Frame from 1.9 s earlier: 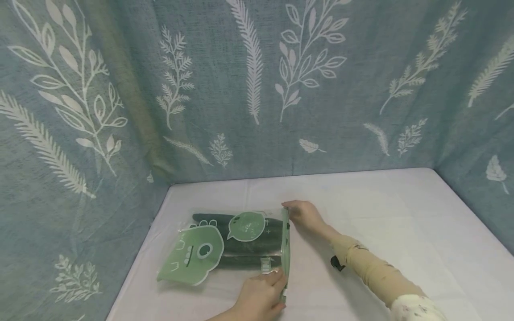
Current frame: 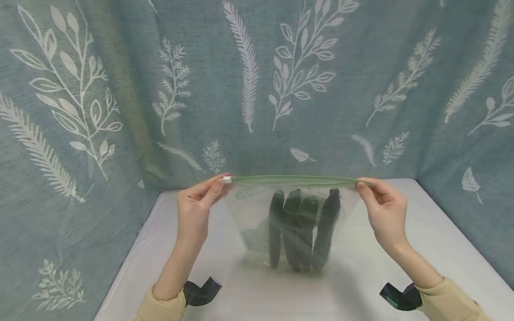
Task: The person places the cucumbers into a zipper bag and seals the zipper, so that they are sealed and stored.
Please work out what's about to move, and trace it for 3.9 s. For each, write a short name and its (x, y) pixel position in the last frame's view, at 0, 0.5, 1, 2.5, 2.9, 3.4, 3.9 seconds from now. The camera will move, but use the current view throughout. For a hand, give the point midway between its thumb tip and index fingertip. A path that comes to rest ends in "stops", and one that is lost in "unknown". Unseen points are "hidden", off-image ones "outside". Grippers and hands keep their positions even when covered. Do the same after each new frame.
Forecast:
clear zipper bag with green print: (292, 223) (288, 223) (271, 235) (281, 216) (280, 217) (277, 218) hidden
bunch of dark green cucumbers: (302, 229) (291, 229) (276, 247) (298, 228) (290, 227) (285, 227) hidden
left hand: (217, 177) (220, 181) (231, 179) (222, 157) (211, 160) (207, 166) unknown
right hand: (341, 183) (314, 174) (228, 181) (291, 175) (311, 171) (329, 173) unknown

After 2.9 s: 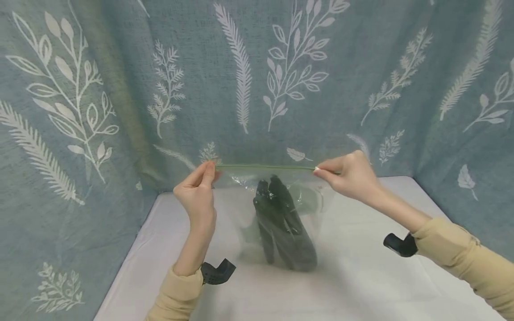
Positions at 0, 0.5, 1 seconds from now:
right hand: (304, 171) (322, 173) unknown

